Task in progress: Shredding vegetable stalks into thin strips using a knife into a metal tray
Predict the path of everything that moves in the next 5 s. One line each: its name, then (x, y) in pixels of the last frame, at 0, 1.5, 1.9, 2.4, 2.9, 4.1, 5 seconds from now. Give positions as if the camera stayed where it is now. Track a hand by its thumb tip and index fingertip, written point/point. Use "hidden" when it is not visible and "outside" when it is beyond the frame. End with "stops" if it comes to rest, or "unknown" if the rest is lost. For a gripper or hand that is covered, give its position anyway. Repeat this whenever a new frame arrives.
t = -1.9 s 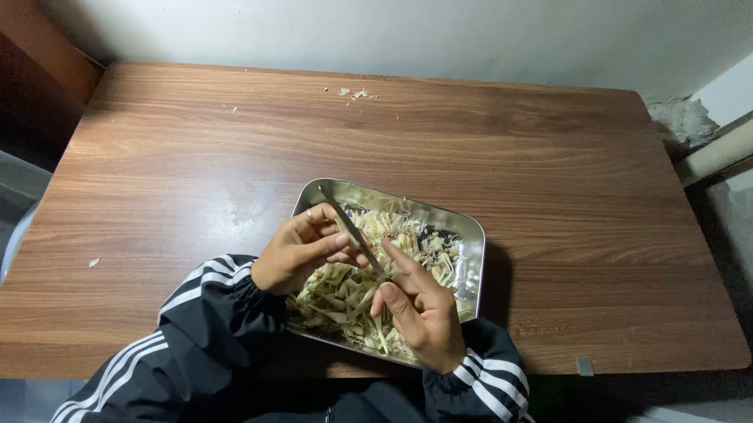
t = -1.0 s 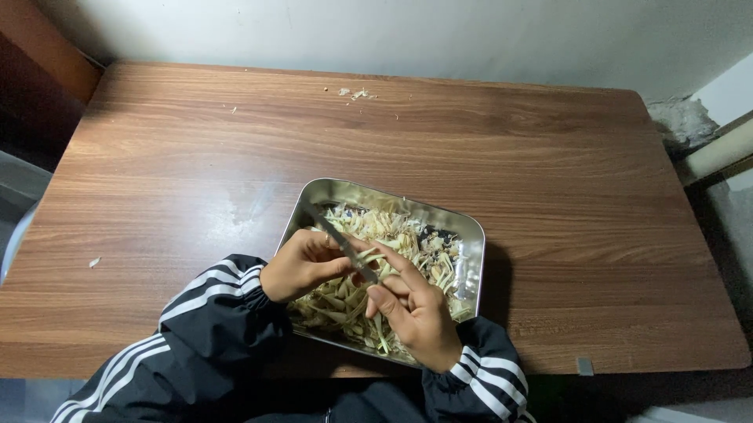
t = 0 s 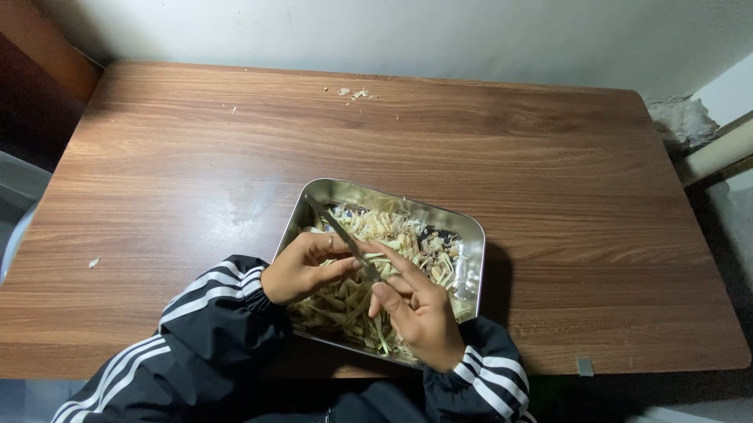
small metal knife: (356, 251) (358, 251) (358, 251) (368, 245) (370, 242) (360, 248) (352, 256)
pale green vegetable stalk: (366, 257) (367, 245) (367, 244) (356, 241) (356, 249) stops
left hand: (355, 269)/(371, 254) (352, 260)/(363, 240) (349, 261)/(366, 237) (344, 248)/(361, 234) (343, 245)/(360, 236) (350, 267)/(371, 238) (347, 268)/(370, 240)
right hand: (377, 287)/(374, 238) (379, 287)/(382, 241) (377, 287)/(385, 233) (385, 284)/(381, 242) (388, 281)/(380, 246) (380, 285)/(368, 249) (372, 291)/(364, 251)

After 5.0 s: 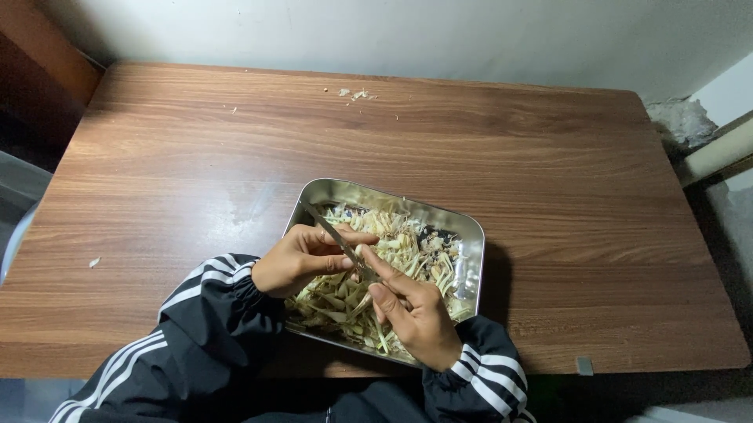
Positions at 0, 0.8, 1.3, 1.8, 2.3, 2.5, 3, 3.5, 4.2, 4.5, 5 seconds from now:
small metal knife: (352, 255) (374, 238) (383, 234) (353, 253) (376, 237) (346, 253) (390, 229) (414, 222) (394, 228) (360, 246) (395, 229)
pale green vegetable stalk: (358, 253) (359, 247) (360, 246) (359, 252) (350, 238) (357, 241) (38, 177) hidden hidden hidden hidden
left hand: (346, 267)/(370, 239) (345, 258)/(364, 232) (346, 258)/(373, 232) (348, 262)/(369, 243) (341, 235)/(356, 231) (343, 240)/(360, 233) (29, 188)/(24, 170) (104, 152)/(95, 137) (376, 247)/(379, 240) (357, 262)/(360, 240) (353, 254)/(356, 241)
right hand: (371, 290)/(363, 250) (387, 279)/(376, 244) (396, 277)/(392, 235) (371, 287)/(370, 234) (393, 276)/(388, 234) (367, 285)/(377, 230) (399, 269)/(396, 232) (417, 262)/(415, 227) (401, 267)/(403, 233) (376, 280)/(394, 226) (404, 266)/(416, 218)

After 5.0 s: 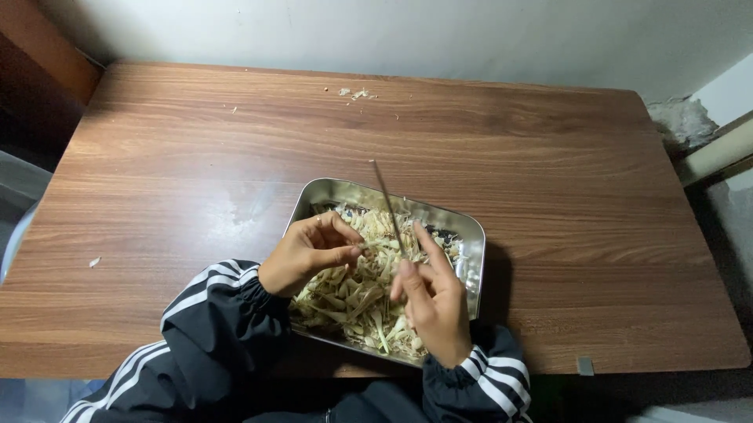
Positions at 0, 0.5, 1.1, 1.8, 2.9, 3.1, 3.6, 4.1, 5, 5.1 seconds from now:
small metal knife: (395, 229) (379, 237) (355, 251) (366, 242) (373, 239) (356, 250) (353, 251) (355, 251) (367, 242) (364, 246)
right hand: (404, 266)/(417, 219) (392, 273)/(409, 223) (372, 285)/(382, 234) (380, 280)/(381, 236) (386, 279)/(389, 236) (374, 287)/(388, 230) (373, 288)/(379, 236) (372, 288)/(377, 237) (380, 282)/(378, 242) (378, 284)/(375, 246)

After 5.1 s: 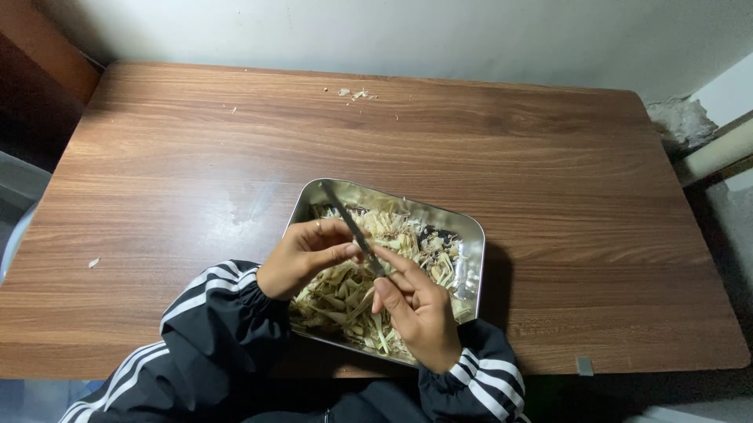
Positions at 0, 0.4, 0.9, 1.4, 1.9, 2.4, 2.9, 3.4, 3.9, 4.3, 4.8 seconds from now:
small metal knife: (364, 246) (352, 253) (355, 251) (359, 248) (360, 247) (369, 243) (363, 253) (359, 245) (344, 256) (353, 252) (362, 248)
pale green vegetable stalk: (358, 244) (361, 243) (366, 251) (368, 250) (367, 253) (366, 255) (368, 249) (368, 250) (359, 250) (367, 257) (367, 257)
left hand: (352, 254)/(363, 237) (349, 257)/(364, 215) (353, 265)/(370, 229) (354, 262)/(371, 235) (356, 261)/(364, 260) (359, 264)/(370, 256) (356, 263)/(369, 246) (354, 261)/(363, 253) (345, 246)/(352, 240) (355, 265)/(371, 250) (357, 264)/(365, 262)
right hand: (378, 284)/(375, 245) (373, 291)/(385, 233) (372, 287)/(375, 239) (377, 287)/(377, 244) (376, 286)/(374, 245) (384, 281)/(377, 246) (375, 284)/(392, 231) (373, 285)/(377, 241) (364, 294)/(365, 250) (369, 286)/(374, 238) (377, 283)/(378, 239)

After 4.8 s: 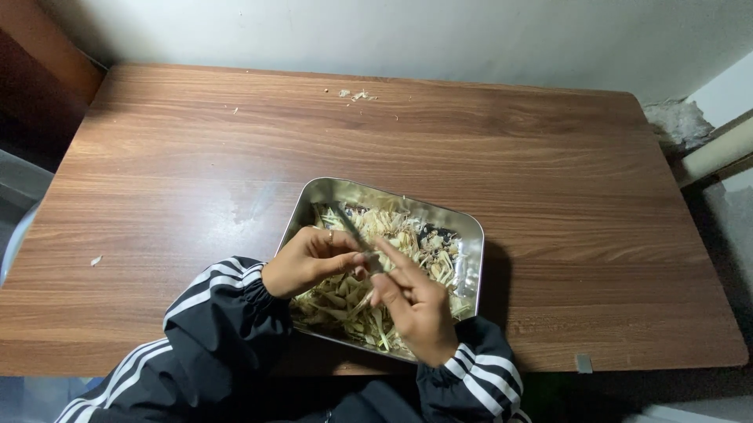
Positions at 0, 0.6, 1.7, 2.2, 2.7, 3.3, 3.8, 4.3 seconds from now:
small metal knife: (364, 247) (378, 236) (354, 250) (344, 254) (347, 252) (360, 254) (352, 250) (349, 248)
pale green vegetable stalk: (368, 256) (366, 245) (368, 248) (363, 248) (365, 252) (368, 245) (369, 240) (369, 247)
left hand: (358, 262)/(366, 261) (348, 253)/(361, 236) (352, 259)/(362, 242) (343, 259)/(357, 228) (343, 263)/(357, 228) (352, 255)/(360, 239) stops
right hand: (379, 281)/(380, 238) (391, 276)/(387, 236) (371, 285)/(380, 236) (364, 288)/(371, 236) (366, 287)/(368, 239) (374, 289)/(391, 233) (372, 281)/(391, 228) (372, 282)/(383, 233)

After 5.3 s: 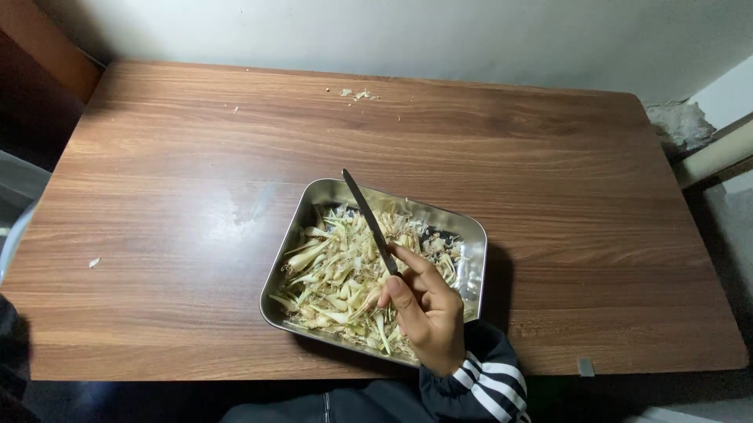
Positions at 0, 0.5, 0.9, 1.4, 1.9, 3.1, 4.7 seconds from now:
small metal knife: (379, 240) (384, 240) (387, 240) (433, 225) (413, 230) (358, 247) (382, 235)
right hand: (391, 284)/(391, 248) (392, 284)/(396, 246) (394, 284)/(398, 246) (431, 266)/(435, 228) (416, 272)/(416, 235) (377, 281)/(399, 229) (389, 276)/(395, 238)

